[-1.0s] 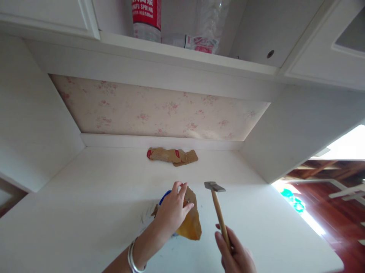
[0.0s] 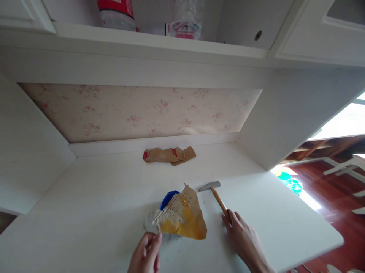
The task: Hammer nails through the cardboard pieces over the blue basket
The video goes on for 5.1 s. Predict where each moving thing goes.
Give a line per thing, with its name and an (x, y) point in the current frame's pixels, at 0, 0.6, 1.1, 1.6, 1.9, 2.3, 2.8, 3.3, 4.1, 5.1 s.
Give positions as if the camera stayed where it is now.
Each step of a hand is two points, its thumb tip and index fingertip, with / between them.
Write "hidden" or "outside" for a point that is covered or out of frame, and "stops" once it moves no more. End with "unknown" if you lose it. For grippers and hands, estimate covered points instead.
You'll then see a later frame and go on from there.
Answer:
perforated cardboard piece with yellow tape: (184, 215) (183, 214) (186, 226) (187, 221) (177, 206) (177, 206) (178, 204) (183, 205) (180, 205) (171, 183)
left hand: (161, 233)/(157, 252) (187, 225)/(191, 244) unknown
right hand: (226, 216)/(224, 217) (224, 214)/(224, 208) (204, 210)/(197, 202) (210, 205)/(204, 200) (198, 199)/(194, 202) (195, 201)/(195, 206) (194, 201)/(185, 198) (194, 201)/(187, 200) (193, 199)/(190, 206) (188, 191)/(179, 187)

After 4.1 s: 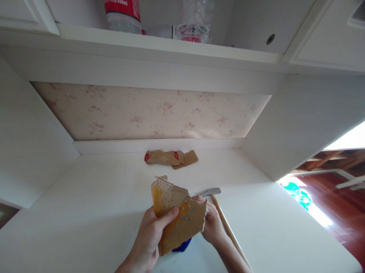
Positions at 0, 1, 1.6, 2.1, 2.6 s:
perforated cardboard piece with yellow tape: (178, 214) (169, 189) (161, 177) (162, 186) (168, 189)
left hand: (180, 207)/(180, 204) (174, 193)/(172, 193) (160, 179)/(159, 182) (164, 183)/(162, 179) (169, 186)/(171, 183)
right hand: (192, 208)/(188, 216) (187, 200)/(177, 194) (191, 192)/(183, 187) (178, 191)/(178, 189) (176, 196)/(170, 188)

